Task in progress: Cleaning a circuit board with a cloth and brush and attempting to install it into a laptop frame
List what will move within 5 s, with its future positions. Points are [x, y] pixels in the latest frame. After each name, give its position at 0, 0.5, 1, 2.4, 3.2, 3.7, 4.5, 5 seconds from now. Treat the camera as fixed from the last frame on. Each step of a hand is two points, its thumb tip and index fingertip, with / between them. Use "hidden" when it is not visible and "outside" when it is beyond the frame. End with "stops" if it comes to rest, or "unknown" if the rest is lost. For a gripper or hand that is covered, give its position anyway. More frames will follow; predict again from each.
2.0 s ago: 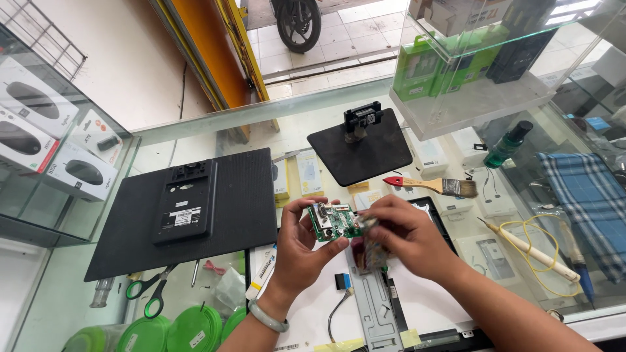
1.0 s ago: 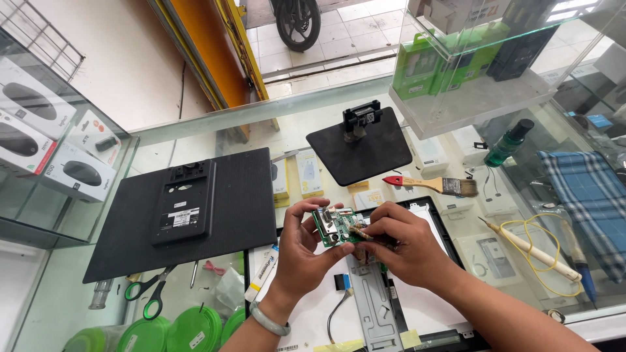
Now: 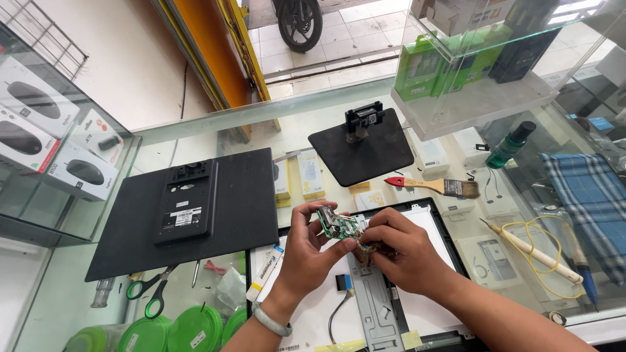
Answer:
small green circuit board: [340, 225] [339, 224] [340, 224] [345, 230] [356, 234] stops
patterned maroon and beige cloth: [366, 250] [367, 249] [369, 250] [366, 265] [370, 270] [375, 264] stops
left hand: [352, 244]/[325, 210] [348, 240]/[324, 210] [351, 241]/[325, 209] [343, 234]/[345, 206] [358, 250]/[355, 218] [359, 250]/[345, 208] [364, 261]/[344, 210] [363, 260]/[342, 210]

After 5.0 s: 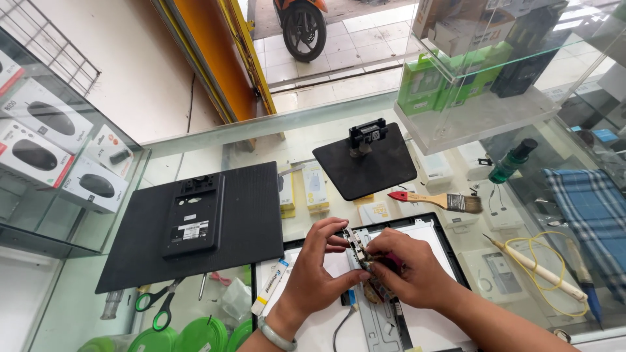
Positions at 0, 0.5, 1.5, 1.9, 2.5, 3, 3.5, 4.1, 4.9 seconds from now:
small green circuit board: [358, 246] [357, 247] [352, 248] [358, 258] [357, 256] [365, 263] [364, 259] [364, 259] [358, 257]
patterned maroon and beige cloth: [379, 279] [378, 264] [375, 266] [380, 253] [381, 255] [390, 257] [387, 257] [384, 259] [382, 265]
left hand: [367, 275]/[347, 225] [368, 274]/[349, 226] [363, 266]/[349, 220] [368, 280]/[355, 219] [368, 273]/[362, 235] [374, 287]/[367, 242] [366, 276]/[366, 238] [368, 281]/[363, 235] [364, 276]/[363, 233]
right hand: [373, 264]/[369, 252] [385, 245]/[386, 240] [381, 254]/[372, 240] [369, 246]/[355, 242] [385, 253]/[370, 252] [379, 267]/[378, 256] [379, 257]/[370, 237] [374, 256]/[373, 238] [373, 252]/[376, 241]

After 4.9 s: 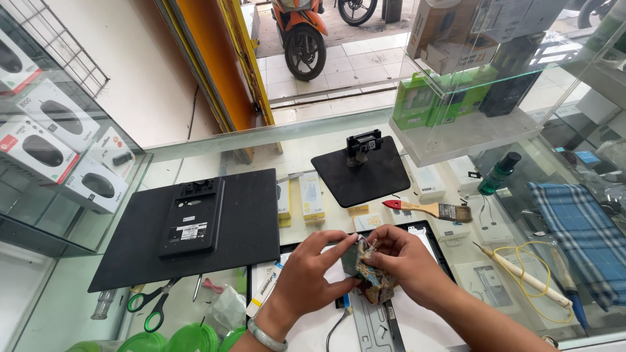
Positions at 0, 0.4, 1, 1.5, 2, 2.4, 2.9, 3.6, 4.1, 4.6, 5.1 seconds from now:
small green circuit board: [351, 259] [354, 262] [354, 260] [342, 248] [346, 271] [348, 259] [349, 255] [308, 224] [325, 234] [347, 254] [350, 257]
patterned maroon and beige cloth: [374, 270] [375, 272] [375, 272] [379, 254] [365, 272] [364, 267] [363, 265] [386, 245] [383, 250] [365, 264] [368, 265]
left hand: [356, 279]/[356, 235] [356, 281]/[355, 235] [358, 281]/[353, 235] [342, 257]/[337, 214] [341, 274]/[355, 240] [346, 265]/[355, 233] [348, 266]/[354, 230] [292, 235]/[292, 199] [319, 250]/[312, 206] [351, 274]/[350, 227] [351, 275]/[353, 231]
right hand: [365, 257]/[369, 246] [366, 261]/[365, 244] [367, 260]/[363, 245] [388, 241]/[383, 230] [378, 255]/[359, 246] [381, 257]/[358, 253] [380, 261]/[357, 257] [396, 226]/[396, 212] [394, 227]/[396, 217] [376, 265]/[356, 261] [374, 265]/[357, 260]

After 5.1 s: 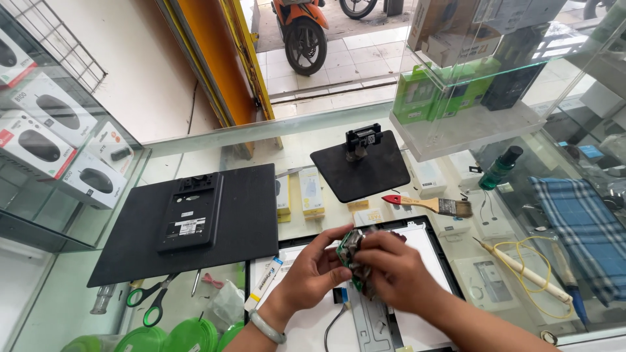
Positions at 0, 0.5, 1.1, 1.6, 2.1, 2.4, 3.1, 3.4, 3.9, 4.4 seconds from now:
small green circuit board: [350, 253] [329, 242] [341, 246] [346, 246] [352, 247] stops
patterned maroon and beige cloth: [368, 262] [380, 252] [361, 268] [363, 271] [370, 276] stops
left hand: [351, 272]/[353, 228] [311, 248]/[323, 211] [342, 270]/[344, 226] [351, 274]/[346, 228] [356, 274]/[348, 231] [356, 273]/[347, 227] [353, 266]/[349, 230] [355, 271]/[347, 229] [357, 272]/[347, 225] [357, 269]/[347, 222]
right hand: [374, 262]/[357, 257] [388, 229]/[383, 220] [371, 266]/[351, 257] [366, 266]/[357, 257] [360, 271]/[357, 267] [358, 260]/[358, 260] [365, 262]/[356, 258] [360, 264]/[356, 265] [362, 264]/[360, 257] [362, 257]/[359, 253]

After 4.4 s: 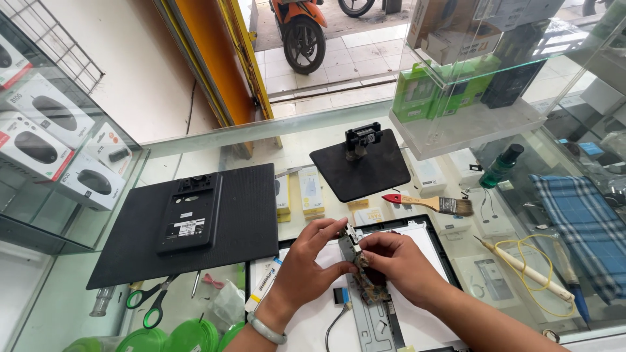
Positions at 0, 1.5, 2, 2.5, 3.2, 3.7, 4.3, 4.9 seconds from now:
left hand: [356, 267]/[346, 220] [356, 274]/[347, 222] [358, 276]/[348, 223] [356, 273]/[352, 233] [357, 273]/[348, 223] [359, 274]/[356, 232] [355, 265]/[349, 229] [357, 267]/[335, 221]
right hand: [361, 255]/[358, 251] [361, 261]/[359, 262] [360, 262]/[356, 261] [356, 267]/[357, 260] [361, 263]/[361, 270] [366, 265]/[378, 272] [361, 260]/[366, 268] [362, 262]/[364, 252]

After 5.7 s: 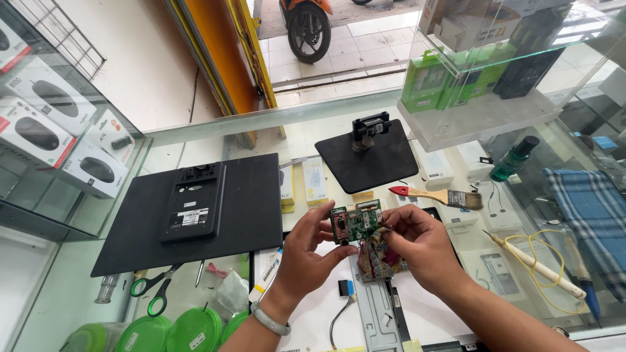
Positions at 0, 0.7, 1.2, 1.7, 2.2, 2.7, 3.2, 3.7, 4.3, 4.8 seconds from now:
small green circuit board: [356, 222] [352, 217] [362, 230] [361, 228] [364, 234] [352, 223] [364, 238] [361, 232] [362, 223] [356, 221]
patterned maroon and beige cloth: [379, 257] [379, 249] [381, 259] [380, 259] [384, 259] [377, 258] [390, 240] [382, 251] [379, 255] [378, 263]
left hand: [356, 251]/[334, 204] [352, 248]/[329, 203] [361, 259]/[342, 213] [362, 259]/[346, 213] [365, 260]/[353, 219] [357, 247]/[337, 209] [364, 264]/[350, 219] [357, 249]/[347, 211] [351, 240]/[338, 209] [353, 243]/[338, 207]
right hand: [384, 232]/[390, 227] [391, 227]/[389, 219] [381, 229]/[388, 216] [384, 228]/[386, 201] [394, 213]/[395, 199] [379, 226]/[382, 225] [407, 211]/[390, 213] [384, 226]/[384, 208] [387, 224]/[381, 205] [375, 242]/[382, 231]

